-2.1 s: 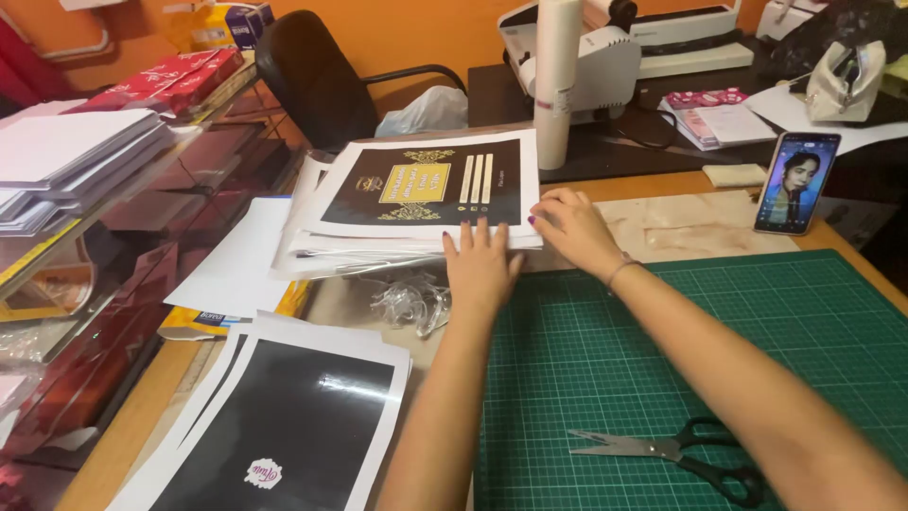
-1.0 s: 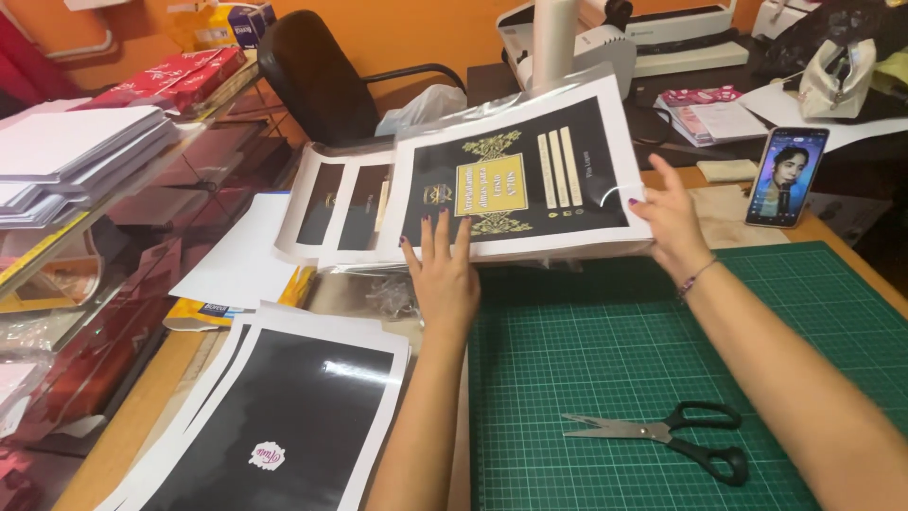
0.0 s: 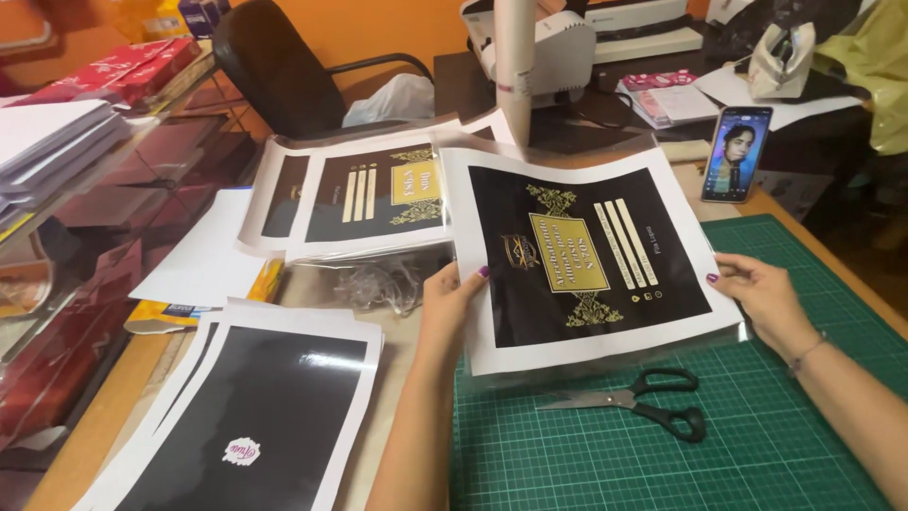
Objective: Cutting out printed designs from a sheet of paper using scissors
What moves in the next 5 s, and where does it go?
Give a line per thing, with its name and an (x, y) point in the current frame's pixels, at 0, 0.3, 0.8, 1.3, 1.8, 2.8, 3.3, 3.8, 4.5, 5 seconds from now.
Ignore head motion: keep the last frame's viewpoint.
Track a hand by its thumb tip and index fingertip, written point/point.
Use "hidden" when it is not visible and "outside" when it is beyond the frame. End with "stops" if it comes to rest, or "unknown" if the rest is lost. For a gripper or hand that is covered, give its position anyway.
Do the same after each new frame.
black-handled scissors: (624, 399) (624, 399) (624, 399) (624, 399) (624, 399) (624, 399) (624, 399) (622, 400) (700, 304) (669, 282)
laminated black and gold 'Arrebatando almas' print: (579, 253) (585, 253) (582, 250) (588, 259) (579, 213) (550, 241) (528, 258) (517, 255) (533, 301) (550, 321)
left hand: (488, 271)/(490, 264) (494, 277)/(493, 270) (474, 259)/(474, 282) (488, 272)/(463, 250) (459, 261)/(428, 226) (417, 266)/(413, 235) (405, 269)/(409, 243) (388, 269)/(388, 240) (403, 268)/(410, 269) (447, 273)/(447, 272)
right hand: (711, 284)/(712, 257) (716, 279)/(719, 264) (721, 267)/(720, 257) (738, 310)/(708, 234) (733, 276)/(731, 229) (727, 305)/(705, 230) (692, 305)/(690, 300) (673, 417)/(667, 388) (732, 347)/(708, 325) (657, 326)/(671, 285)

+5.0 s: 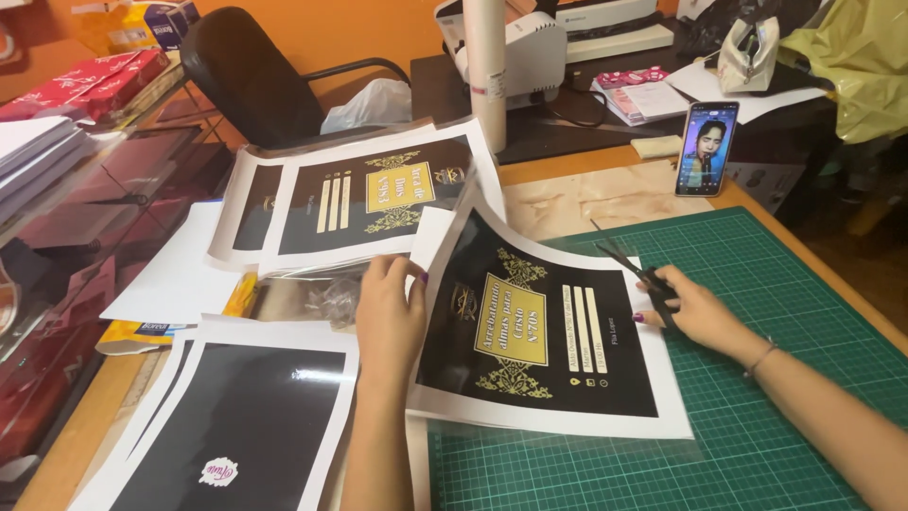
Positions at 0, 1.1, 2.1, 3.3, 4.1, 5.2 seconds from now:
black-handled scissors: (645, 278) (628, 295) (622, 296) (645, 274) (741, 292) (794, 330)
laminated black and gold 'Arrebatando almas' print: (528, 324) (546, 376) (544, 392) (530, 385) (496, 380) (467, 381)
left hand: (421, 280)/(421, 279) (449, 311)/(458, 293) (499, 291)/(470, 291) (599, 269)/(578, 269) (461, 211)/(476, 206) (393, 221)/(403, 212)
right hand: (635, 322)/(648, 281) (628, 337)/(633, 285) (624, 341)/(626, 291) (628, 325)/(628, 286) (749, 315)/(745, 341) (808, 332)/(830, 396)

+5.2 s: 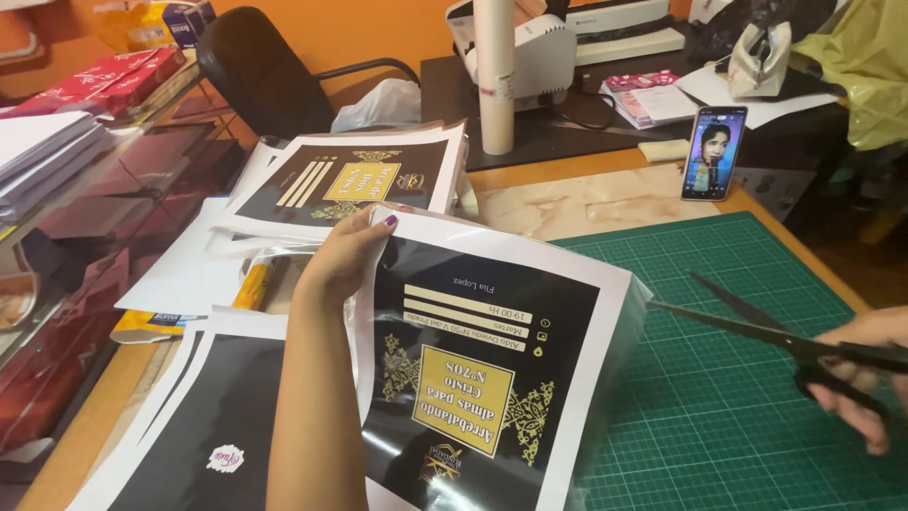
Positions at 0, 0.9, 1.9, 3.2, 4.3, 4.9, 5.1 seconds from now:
black-handled scissors: (792, 342) (710, 305) (850, 381) (751, 360) (738, 351) (725, 336) (716, 331)
laminated black and gold 'Arrebatando almas' print: (465, 383) (501, 426) (501, 420) (513, 434) (525, 429) (537, 431) (539, 431)
left hand: (397, 224)/(407, 216) (509, 283)/(523, 265) (472, 298)/(485, 264) (483, 308)/(494, 277) (491, 307)/(500, 282) (510, 307)/(520, 282) (513, 307)/(522, 281)
right hand: (808, 344)/(827, 409) (707, 365)/(687, 336) (877, 404)/(878, 452) (814, 381)/(800, 423) (777, 374)/(791, 399) (768, 356)/(775, 397) (749, 352)/(762, 383)

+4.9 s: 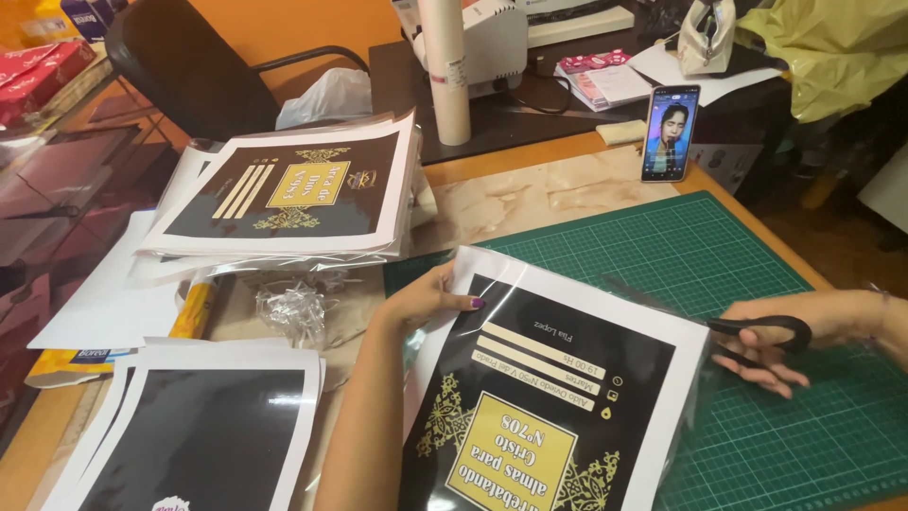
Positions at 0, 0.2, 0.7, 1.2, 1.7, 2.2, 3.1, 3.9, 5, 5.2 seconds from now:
black-handled scissors: (698, 319) (689, 316) (709, 316) (711, 312) (695, 301) (677, 298) (643, 290) (638, 299) (591, 284) (582, 281)
laminated black and gold 'Arrebatando almas' print: (516, 433) (519, 433) (532, 413) (521, 406) (540, 415) (544, 426) (545, 427) (543, 434) (551, 440) (550, 439)
left hand: (480, 306)/(488, 278) (483, 305)/(490, 277) (499, 282)/(491, 281) (479, 264)/(476, 261) (485, 266)/(488, 252) (498, 271)/(503, 259) (500, 276)/(506, 257) (502, 285)/(509, 268) (512, 287)/(517, 278) (513, 285)/(518, 281)
right hand: (742, 339)/(750, 377) (724, 337)/(737, 364) (737, 340)/(750, 369) (746, 348)/(755, 359) (750, 339)/(716, 365) (741, 323)/(705, 354) (689, 306)/(658, 332) (690, 331)/(663, 353) (631, 312)/(656, 323) (623, 314)/(636, 332)

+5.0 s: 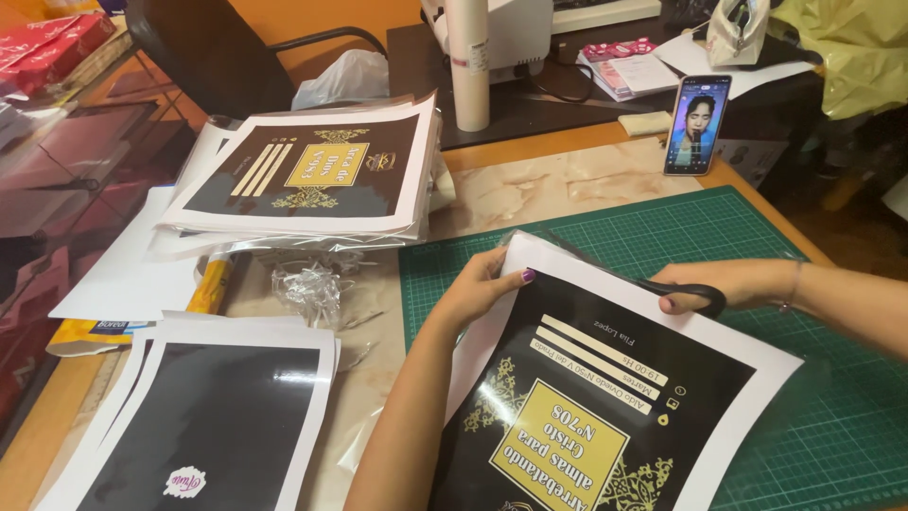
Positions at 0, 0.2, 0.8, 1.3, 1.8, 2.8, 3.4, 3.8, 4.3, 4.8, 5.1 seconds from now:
black-handled scissors: (613, 275) (603, 272) (595, 264) (618, 273) (612, 259) (605, 276) (599, 276) (594, 277) (579, 267) (612, 257) (625, 258)
laminated black and gold 'Arrebatando almas' print: (565, 430) (564, 429) (565, 431) (555, 430) (558, 426) (559, 441) (558, 438) (558, 440) (563, 441) (542, 421) (528, 415)
left hand: (531, 275)/(535, 267) (532, 274)/(536, 270) (537, 276)/(542, 260) (510, 247)/(517, 254) (477, 221)/(512, 243) (514, 257)/(519, 248) (517, 261)/(511, 257) (520, 265)/(511, 267) (540, 276)/(529, 265) (542, 288)/(529, 275) (505, 284)/(506, 279)
right hand: (655, 305)/(678, 317) (646, 307)/(656, 325) (641, 295)/(661, 305) (671, 300)/(641, 308) (666, 278)/(636, 302) (666, 295)/(679, 335) (654, 300)/(657, 346) (639, 309)/(659, 323) (598, 295)/(640, 310) (602, 302)/(605, 285) (641, 292)/(630, 299)

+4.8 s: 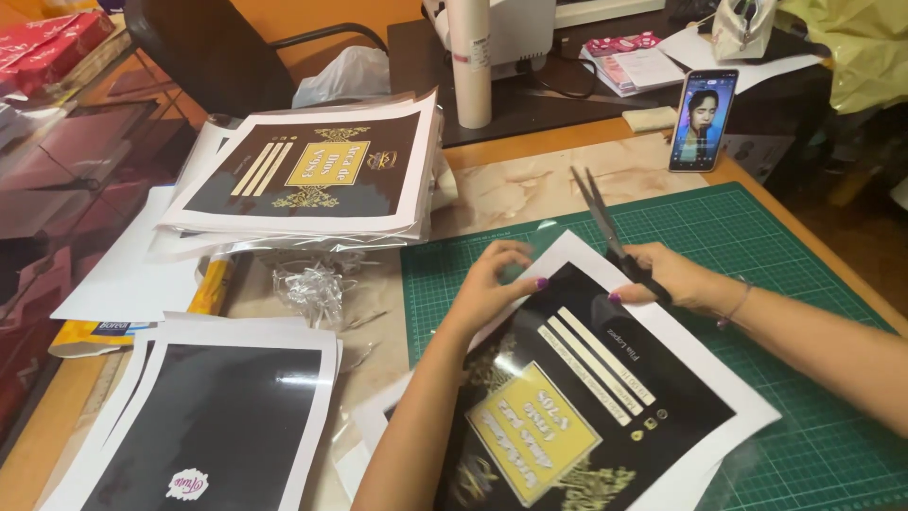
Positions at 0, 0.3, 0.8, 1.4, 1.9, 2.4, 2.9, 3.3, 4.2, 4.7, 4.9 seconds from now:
black-handled scissors: (617, 253) (631, 254) (751, 277) (772, 273) (757, 265) (760, 260) (760, 256) (759, 257) (681, 249) (659, 250) (646, 248)
laminated black and gold 'Arrebatando almas' print: (545, 419) (531, 413) (534, 387) (552, 371) (552, 372) (552, 371) (554, 371) (553, 371) (564, 385) stops
left hand: (545, 285)/(532, 271) (508, 280)/(509, 275) (467, 272)/(469, 273) (486, 261)/(488, 262) (483, 264)/(485, 264) (482, 263)/(484, 262) (483, 262)/(485, 263) (485, 260)/(487, 259) (502, 269)/(505, 265) stops
right hand: (606, 299)/(609, 281) (646, 289)/(635, 296) (766, 318)/(786, 310) (790, 318)/(817, 304) (782, 311)/(793, 297) (785, 306)/(802, 290) (783, 304)/(816, 285) (779, 304)/(818, 281) (741, 274)/(703, 277) (680, 273)/(687, 273) (662, 274)/(688, 270)

